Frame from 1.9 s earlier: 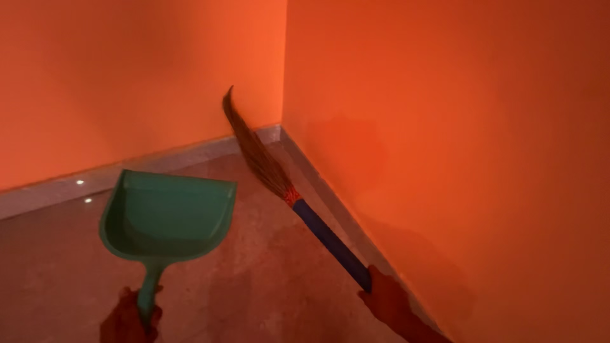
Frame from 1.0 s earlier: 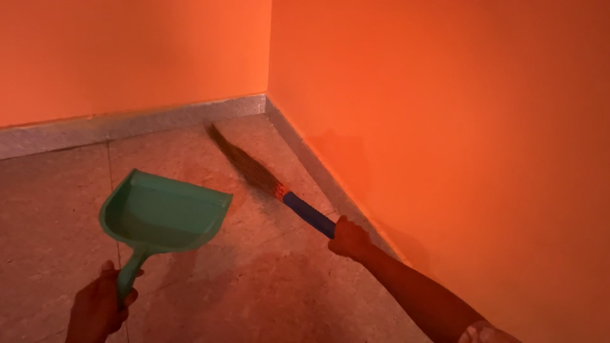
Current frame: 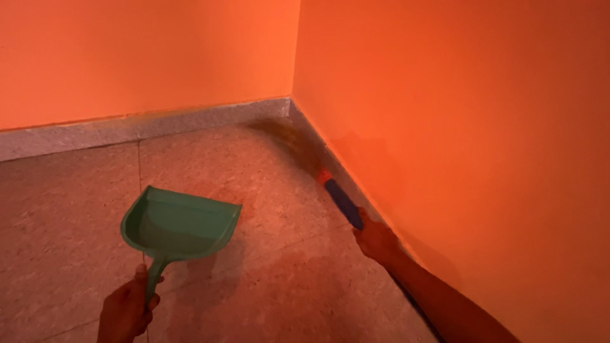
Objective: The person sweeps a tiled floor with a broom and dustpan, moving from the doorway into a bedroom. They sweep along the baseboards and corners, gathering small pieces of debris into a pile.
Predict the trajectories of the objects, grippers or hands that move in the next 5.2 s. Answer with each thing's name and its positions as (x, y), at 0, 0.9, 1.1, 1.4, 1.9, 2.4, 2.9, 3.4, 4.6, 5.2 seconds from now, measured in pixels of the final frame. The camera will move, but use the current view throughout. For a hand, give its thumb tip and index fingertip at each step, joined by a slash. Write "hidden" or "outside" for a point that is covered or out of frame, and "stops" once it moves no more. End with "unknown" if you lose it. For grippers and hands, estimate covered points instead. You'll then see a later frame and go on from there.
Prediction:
green plastic dustpan: (179, 226) (149, 242) (149, 243) (153, 241) (131, 238) (125, 236) (113, 241) (125, 240) (130, 245) (131, 245)
grass broom with blue handle: (332, 187) (266, 212) (313, 191) (288, 199) (236, 220) (261, 208) (255, 208) (252, 232) (296, 198) (256, 247)
left hand: (140, 263)/(161, 287) (116, 284)/(137, 308) (118, 285)/(135, 310) (122, 283)/(138, 307) (101, 283)/(124, 305) (95, 283)/(119, 302) (82, 287)/(107, 310) (96, 285)/(119, 309) (100, 291)/(119, 317) (100, 291)/(120, 317)
right hand: (353, 230)/(362, 205) (313, 258)/(312, 226) (330, 243)/(340, 212) (324, 253)/(319, 215) (307, 263)/(287, 225) (303, 259)/(295, 222) (318, 254)/(299, 217) (316, 277)/(296, 239) (336, 264)/(331, 221) (321, 300)/(305, 255)

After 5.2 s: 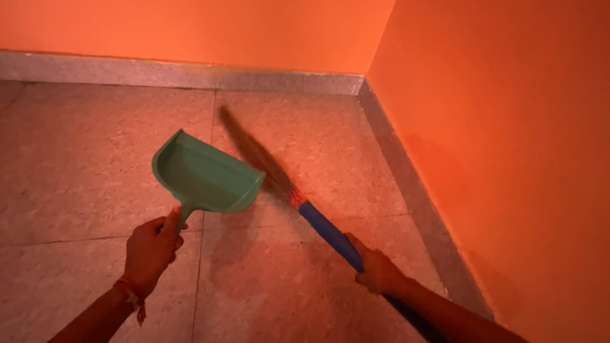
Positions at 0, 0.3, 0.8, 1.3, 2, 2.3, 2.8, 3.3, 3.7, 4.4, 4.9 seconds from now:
green plastic dustpan: (206, 175) (204, 173) (208, 173) (188, 188) (167, 198) (154, 204) (142, 201) (154, 208) (178, 198) (187, 204) (184, 205)
grass broom with blue handle: (307, 210) (354, 176) (330, 206) (373, 180) (253, 176) (276, 157) (241, 190) (309, 173) (274, 185) (301, 174) (293, 185)
left hand: (176, 207)/(186, 235) (175, 205)/(185, 233) (180, 204)/(189, 232) (151, 219)/(169, 242) (147, 237)/(166, 251) (133, 248)/(151, 262) (116, 249)/(137, 264) (126, 252)/(143, 269) (166, 235)/(179, 250) (184, 256)/(180, 226) (173, 253)/(175, 227)
right hand: (360, 276)/(352, 230) (384, 254)/(388, 209) (368, 279)/(366, 234) (394, 241)/(400, 206) (311, 218)/(296, 184) (302, 198)/(310, 184) (272, 224)/(281, 211) (316, 202)/(330, 196) (301, 214)/(311, 204) (317, 208)/(330, 200) (314, 216)/(325, 207)

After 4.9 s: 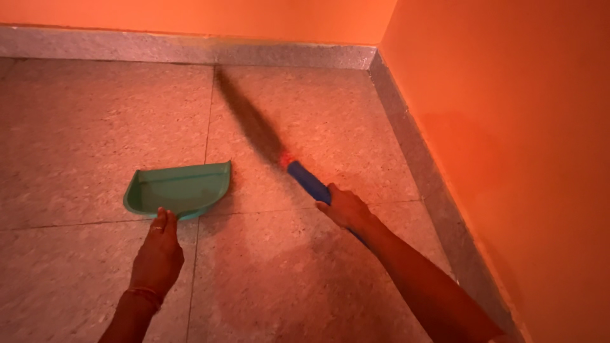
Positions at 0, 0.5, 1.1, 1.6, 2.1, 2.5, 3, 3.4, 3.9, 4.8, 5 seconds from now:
green plastic dustpan: (178, 191) (157, 168) (163, 174) (153, 176) (167, 155) (166, 148) (170, 158) (173, 157) (176, 161) (134, 159) (114, 144)
grass broom with blue handle: (295, 170) (314, 162) (334, 164) (299, 164) (303, 181) (337, 149) (290, 181) (343, 147) (324, 157) (287, 146) (240, 154)
left hand: (167, 241)/(169, 214) (145, 211)/(143, 188) (147, 219)/(149, 197) (144, 218)/(130, 200) (149, 208)/(134, 199) (144, 208)/(130, 195) (147, 211)/(134, 199) (149, 210)/(139, 198) (156, 213)/(143, 201) (115, 212)/(100, 199) (101, 202)/(79, 192)
right hand: (317, 204)/(329, 194) (328, 199)/(340, 186) (344, 198)/(357, 185) (324, 202)/(334, 183) (323, 222)/(334, 200) (348, 192)/(360, 180) (315, 218)/(323, 197) (355, 190)/(370, 169) (345, 200)/(349, 173) (322, 185)/(316, 158) (288, 190)/(275, 165)

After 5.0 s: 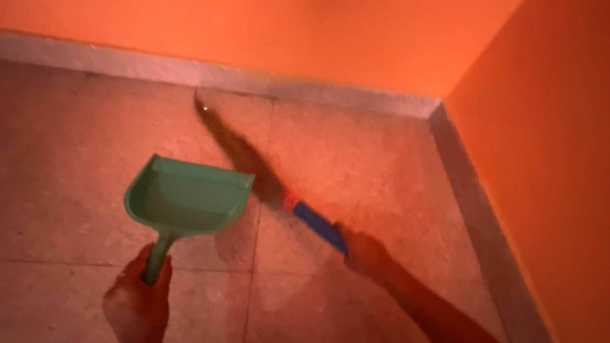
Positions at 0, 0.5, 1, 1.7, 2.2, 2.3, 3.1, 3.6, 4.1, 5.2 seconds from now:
green plastic dustpan: (188, 197) (122, 153) (123, 175) (15, 274) outside outside outside outside outside outside
grass broom with blue handle: (302, 211) (318, 171) (235, 179) (204, 162) (140, 209) (155, 184) (182, 277) (261, 211) (205, 318) (126, 289)
left hand: (169, 262)/(149, 248) (91, 227)/(74, 210) (91, 245)/(69, 227) outside outside outside outside outside outside outside
right hand: (349, 258)/(337, 226) (358, 221)/(352, 189) (285, 211)/(272, 184) (252, 190)/(240, 166) (216, 225)/(192, 199) (226, 213)/(207, 185) (242, 304)/(234, 278) (298, 254)/(300, 231) outside/(253, 319) (210, 287)/(191, 268)

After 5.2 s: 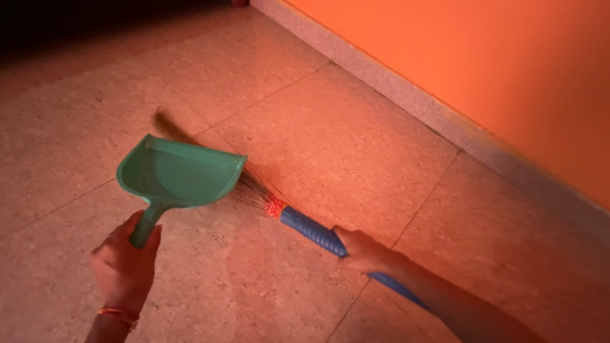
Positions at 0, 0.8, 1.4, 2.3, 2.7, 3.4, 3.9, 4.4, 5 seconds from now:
green plastic dustpan: (180, 172) (179, 175) (156, 174) (110, 159) (137, 152) (165, 172) (175, 171) (184, 175) (199, 171)
grass broom with blue handle: (290, 216) (361, 142) (291, 173) (284, 208) (351, 201) (331, 174) (272, 200) (299, 173) (316, 163)
left hand: (158, 229)/(143, 211) (156, 232)/(139, 218) (138, 234)/(120, 220) (99, 232)/(77, 215) (124, 226)/(101, 209) (147, 238)/(129, 220) (159, 234)/(140, 217) (165, 236)/(154, 225) (177, 234)/(164, 220)
right hand: (340, 260)/(335, 236) (378, 178)/(382, 165) (341, 210)/(335, 189) (335, 257)/(329, 234) (379, 253)/(383, 230) (354, 219)/(358, 201) (323, 241)/(312, 217) (327, 219)/(327, 198) (333, 215)/(338, 194)

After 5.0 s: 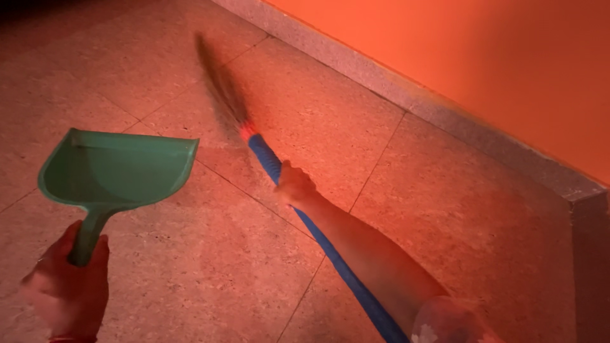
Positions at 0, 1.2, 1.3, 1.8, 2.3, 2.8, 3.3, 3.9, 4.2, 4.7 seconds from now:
green plastic dustpan: (116, 170) (136, 177) (131, 178) (130, 178) (128, 180) (124, 182) (119, 182) (113, 182) (114, 179) (111, 185)
grass broom with blue handle: (256, 143) (292, 140) (311, 142) (277, 159) (310, 160) (287, 155) (271, 185) (296, 171) (259, 188) (316, 137)
left hand: (102, 243)/(81, 231) (119, 245)/(96, 229) (113, 246)/(89, 230) (113, 247)/(89, 231) (112, 250)/(91, 232) (108, 253)/(85, 236) (104, 252)/(81, 236) (98, 253)/(74, 236) (101, 250)/(79, 232) (96, 257)/(73, 241)
right hand: (283, 193)/(286, 171) (306, 179)/(317, 175) (316, 180)/(330, 174) (321, 201)/(318, 178) (340, 203)/(342, 187) (329, 202)/(327, 180) (316, 226)/(313, 203) (331, 215)/(331, 196) (312, 227)/(303, 206) (338, 177)/(344, 161)

